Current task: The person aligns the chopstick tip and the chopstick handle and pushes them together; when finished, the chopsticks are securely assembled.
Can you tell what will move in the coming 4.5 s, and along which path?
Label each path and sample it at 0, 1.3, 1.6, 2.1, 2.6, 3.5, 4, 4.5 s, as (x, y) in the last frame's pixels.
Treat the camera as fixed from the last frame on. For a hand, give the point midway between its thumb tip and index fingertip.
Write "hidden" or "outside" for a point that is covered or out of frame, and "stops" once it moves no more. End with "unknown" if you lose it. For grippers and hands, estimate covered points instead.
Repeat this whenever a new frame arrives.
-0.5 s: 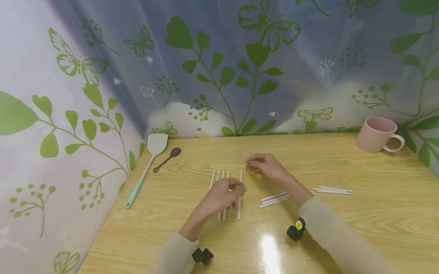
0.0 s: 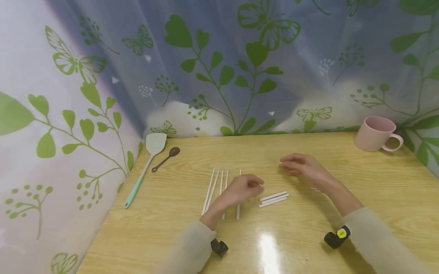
white chopstick handle: (273, 196) (278, 195) (280, 194) (280, 196) (279, 189) (273, 171) (259, 163) (259, 163)
white chopstick tip: (331, 187) (331, 187) (328, 186) (328, 186) (329, 180) (300, 169) (294, 159) (294, 160)
left hand: (262, 184) (272, 195) (272, 196) (274, 198) (275, 191) (272, 170) (264, 160) (264, 161)
right hand: (279, 160) (323, 183) (323, 183) (324, 185) (324, 179) (293, 167) (283, 158) (281, 159)

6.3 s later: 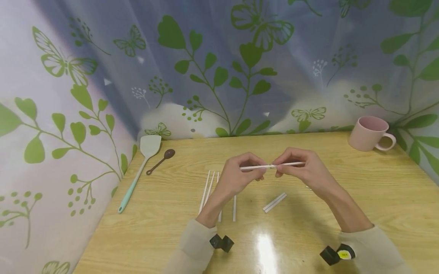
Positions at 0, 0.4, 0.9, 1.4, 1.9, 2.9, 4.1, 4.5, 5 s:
white chopstick handle: (255, 167) (257, 169) (258, 170) (253, 170) (247, 184) (244, 202) (235, 206) stops
white chopstick tip: (288, 164) (288, 165) (287, 164) (281, 160) (268, 158) (249, 174) (242, 179) (240, 179) (239, 180)
left hand: (264, 167) (264, 167) (264, 166) (249, 163) (245, 180) (242, 208) (237, 206) stops
right hand: (274, 164) (273, 164) (272, 163) (270, 159) (262, 154) (247, 163) (243, 166) stops

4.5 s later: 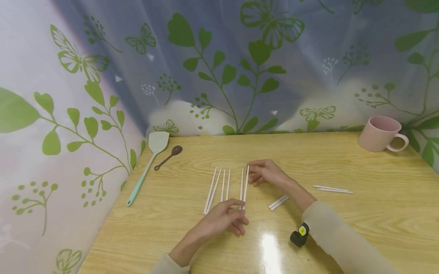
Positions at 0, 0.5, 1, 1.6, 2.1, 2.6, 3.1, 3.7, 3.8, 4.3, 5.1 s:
white chopstick handle: (278, 202) (278, 202) (278, 202) (278, 202) (278, 202) (285, 197) (289, 199) (288, 198) (289, 199) (289, 201) (285, 187)
white chopstick handle: (279, 204) (279, 204) (279, 204) (279, 204) (279, 204) (279, 204) (291, 200) (291, 199) (292, 200) (286, 203) (286, 203)
left hand: (244, 204) (244, 203) (245, 202) (259, 185) (273, 189) (281, 195) (282, 196) (281, 197) (281, 197) (282, 200) (279, 188)
right hand: (248, 165) (248, 166) (247, 169) (267, 164) (306, 165) (323, 175) (322, 183) (323, 185) (323, 185) (323, 184) (321, 179)

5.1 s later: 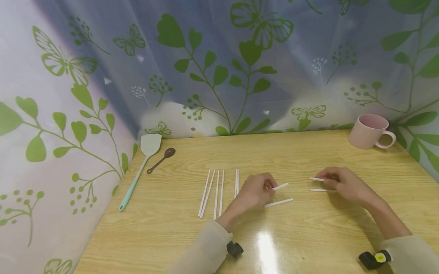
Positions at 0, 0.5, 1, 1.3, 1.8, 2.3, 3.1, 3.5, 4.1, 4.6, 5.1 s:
white chopstick handle: (278, 187) (271, 175) (259, 160) (256, 158) (255, 161) (257, 165) (258, 164) (254, 165) (254, 186) (253, 194) (248, 197)
white chopstick tip: (320, 180) (304, 171) (298, 155) (294, 153) (292, 155) (290, 159) (290, 160) (290, 157) (275, 161) (262, 168) (253, 171)
left hand: (273, 187) (269, 173) (264, 158) (260, 157) (261, 159) (265, 162) (265, 163) (251, 161) (250, 186) (250, 201) (247, 198)
right hand: (313, 177) (296, 168) (288, 154) (281, 153) (279, 156) (276, 161) (275, 161) (278, 157) (271, 154) (260, 159) (250, 163)

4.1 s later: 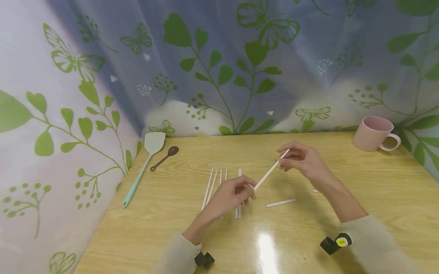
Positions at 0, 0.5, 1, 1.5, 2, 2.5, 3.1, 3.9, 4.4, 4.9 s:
white chopstick handle: (258, 185) (256, 193) (252, 196) (251, 196) (250, 197) (248, 200) (248, 208) stops
white chopstick tip: (279, 161) (266, 168) (256, 171) (253, 174) (251, 176) (248, 175) stops
white chopstick tip: (316, 191) (316, 191) (316, 191) (316, 191) (316, 191) (316, 191) (316, 191) (316, 191) (316, 191) (327, 184)
left hand: (253, 186) (253, 201) (250, 197) (249, 198) (249, 198) (249, 197) (253, 184) (271, 191) (278, 197) (280, 199)
right hand: (275, 155) (263, 159) (254, 163) (251, 166) (250, 168) (250, 167) (257, 167) (295, 172) (317, 177) (319, 183)

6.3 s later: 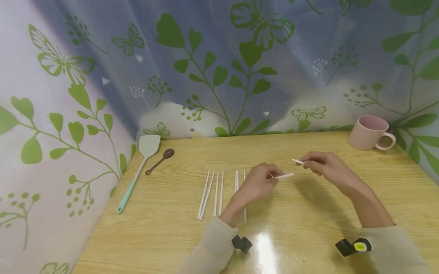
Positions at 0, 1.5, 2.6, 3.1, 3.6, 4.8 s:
white chopstick handle: (282, 177) (269, 161) (269, 165) (270, 166) (272, 165) (269, 169)
left hand: (278, 176) (275, 159) (279, 163) (280, 165) (281, 165) (267, 164)

